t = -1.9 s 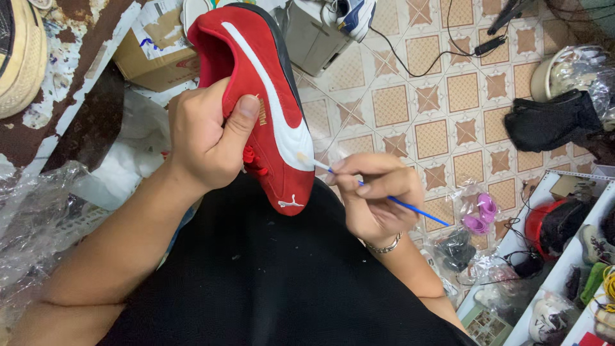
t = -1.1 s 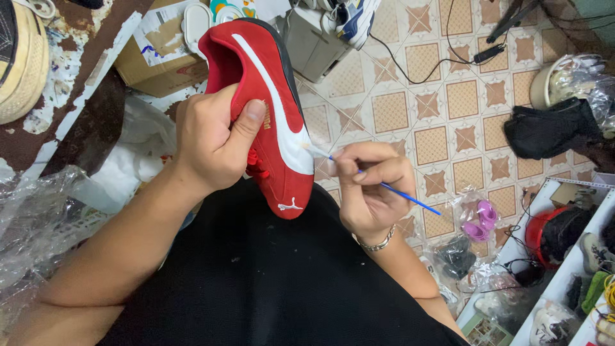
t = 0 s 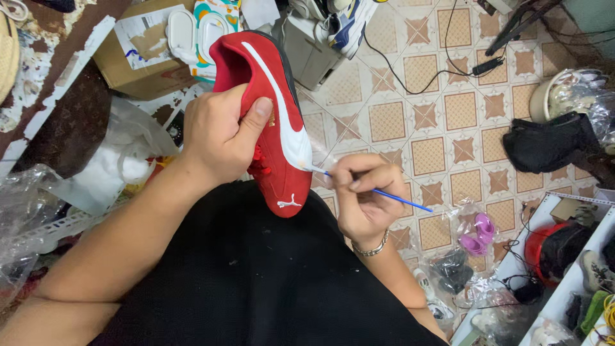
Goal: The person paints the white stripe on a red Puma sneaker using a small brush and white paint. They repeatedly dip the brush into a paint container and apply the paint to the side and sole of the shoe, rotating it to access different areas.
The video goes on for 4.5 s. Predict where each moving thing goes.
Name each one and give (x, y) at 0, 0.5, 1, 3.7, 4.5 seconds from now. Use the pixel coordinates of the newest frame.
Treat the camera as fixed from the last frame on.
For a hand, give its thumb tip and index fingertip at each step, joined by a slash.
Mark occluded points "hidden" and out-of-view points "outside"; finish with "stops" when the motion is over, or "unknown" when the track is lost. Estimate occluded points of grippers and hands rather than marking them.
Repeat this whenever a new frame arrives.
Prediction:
red Puma sneaker: (271, 119) (274, 123) (184, 78) outside outside
small blue paintbrush: (365, 187) (376, 189) (415, 159) (391, 149) (409, 167)
left hand: (269, 100)/(262, 112) (273, 103)/(265, 115) (181, 58)/(186, 78) outside outside
right hand: (344, 171)/(363, 183) (351, 170)/(371, 184) (407, 143)/(420, 153) (388, 140)/(398, 147) (408, 154)/(405, 165)

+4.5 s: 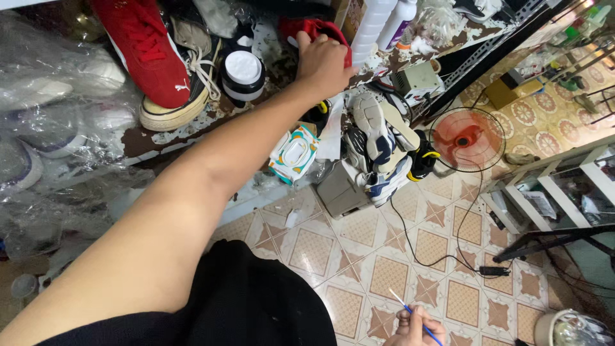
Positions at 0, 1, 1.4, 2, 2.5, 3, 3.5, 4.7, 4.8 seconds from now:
red Puma sneaker: (312, 35) (269, 189) (210, 218) (189, 234) (201, 240) (230, 247) (278, 254) (293, 255) (294, 255)
small blue paintbrush: (419, 318) (393, 221) (315, 101) (282, 75) (294, 79) (336, 204) (336, 320) (330, 322) (331, 327)
left hand: (357, 69)/(342, 59) (271, 232)/(262, 195) (193, 202)/(210, 167) (174, 207)/(208, 188) (178, 198)/(213, 188) (213, 214)/(232, 203) (281, 228)/(300, 219) (305, 233)/(314, 227) (305, 232)/(313, 227)
right hand: (420, 305)/(417, 314) (386, 207)/(396, 213) (295, 96)/(312, 97) (261, 73)/(276, 77) (272, 72)/(286, 79) (339, 194)/(349, 205) (326, 307)/(346, 317) (316, 303)/(330, 316) (317, 304)/(331, 318)

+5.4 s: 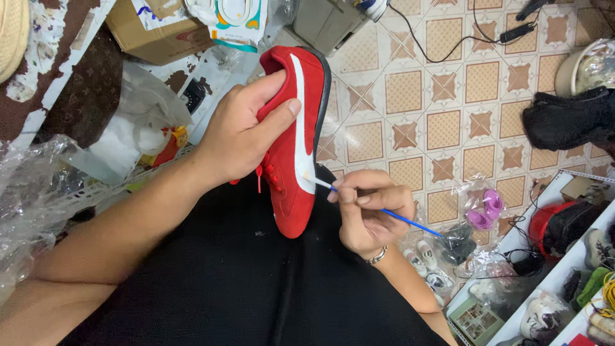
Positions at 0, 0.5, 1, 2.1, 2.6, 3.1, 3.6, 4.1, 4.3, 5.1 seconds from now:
small blue paintbrush: (373, 206) (365, 199) (365, 197) (362, 199) (364, 200) (367, 202) (367, 200) (373, 192) (368, 194) (365, 200)
left hand: (297, 105)/(305, 98) (298, 102)/(300, 101) (297, 103)/(299, 97) (292, 100)/(295, 95) (291, 98)/(291, 98) (291, 98)/(296, 94) (294, 98)/(300, 86) (294, 101)/(301, 94) stops

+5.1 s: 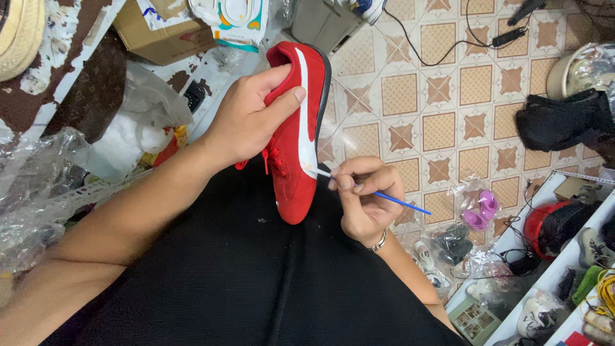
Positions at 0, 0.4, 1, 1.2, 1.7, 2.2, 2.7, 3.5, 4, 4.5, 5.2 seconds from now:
red Puma sneaker: (295, 132) (294, 132) (294, 129) (293, 130) (294, 131) (293, 130) (292, 130) (292, 132) (286, 132) (239, 186) (218, 169)
small blue paintbrush: (367, 190) (376, 193) (367, 187) (372, 191) (368, 192) (376, 191) (372, 188) (373, 188) (383, 177) outside outside
left hand: (302, 91)/(305, 90) (299, 92)/(307, 88) (298, 91)/(311, 80) (296, 93)/(309, 85) (297, 92)/(309, 85) (296, 93)/(307, 87) (296, 91)/(308, 85) (292, 94)/(307, 87) (277, 102)/(280, 99) (214, 191)/(229, 154) (185, 191)/(204, 175)
right hand: (343, 177)/(361, 186) (355, 175)/(373, 186) (345, 175)/(369, 183) (351, 175)/(372, 187) (345, 179)/(367, 187) (354, 175)/(375, 185) (349, 174)/(371, 184) (356, 175)/(378, 183) (367, 163)/(386, 171) outside outside

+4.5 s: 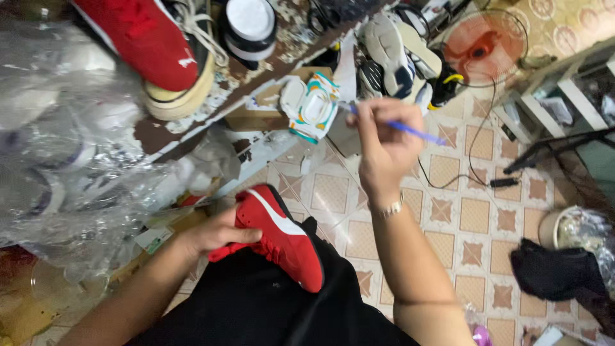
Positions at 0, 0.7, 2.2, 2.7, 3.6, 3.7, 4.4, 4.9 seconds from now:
red Puma sneaker: (277, 236) (260, 218) (238, 204) (231, 195) hidden hidden hidden hidden
small blue paintbrush: (392, 124) (298, 3) (293, 3) (328, 3) (388, 241) (390, 242) (397, 249) (389, 249)
left hand: (258, 235)/(275, 208) (229, 230)/(244, 220) (257, 243)/(258, 228) (261, 229)/(256, 205) unknown
right hand: (363, 112)/(383, 117) outside/(285, 7) outside/(277, 3) outside (366, 223)/(391, 235) (368, 221)/(393, 234) (372, 226)/(399, 240) (366, 232)/(394, 244)

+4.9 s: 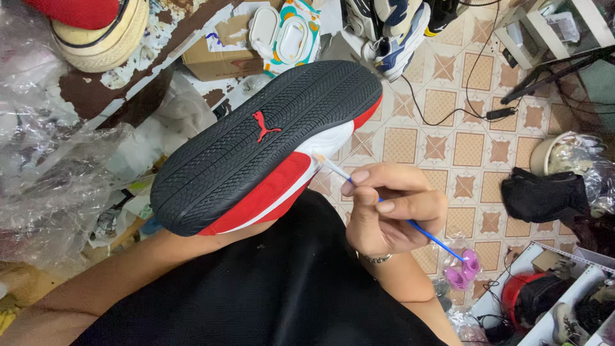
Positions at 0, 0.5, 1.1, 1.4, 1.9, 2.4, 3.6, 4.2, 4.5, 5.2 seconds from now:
red Puma sneaker: hidden hidden hidden hidden (267, 150) (270, 152) (270, 154) (260, 152) (253, 146) (263, 172)
small blue paintbrush: (389, 208) (392, 212) (390, 212) (392, 213) (399, 209) (396, 207) (390, 201) (394, 191) (435, 36) outside
right hand: (363, 190)/(394, 202) (366, 193)/(395, 206) (362, 189)/(390, 204) (363, 190)/(392, 205) (371, 183)/(399, 199) (367, 177)/(393, 196) (363, 169)/(388, 190) (365, 160)/(392, 181) (397, 20)/(425, 30) outside

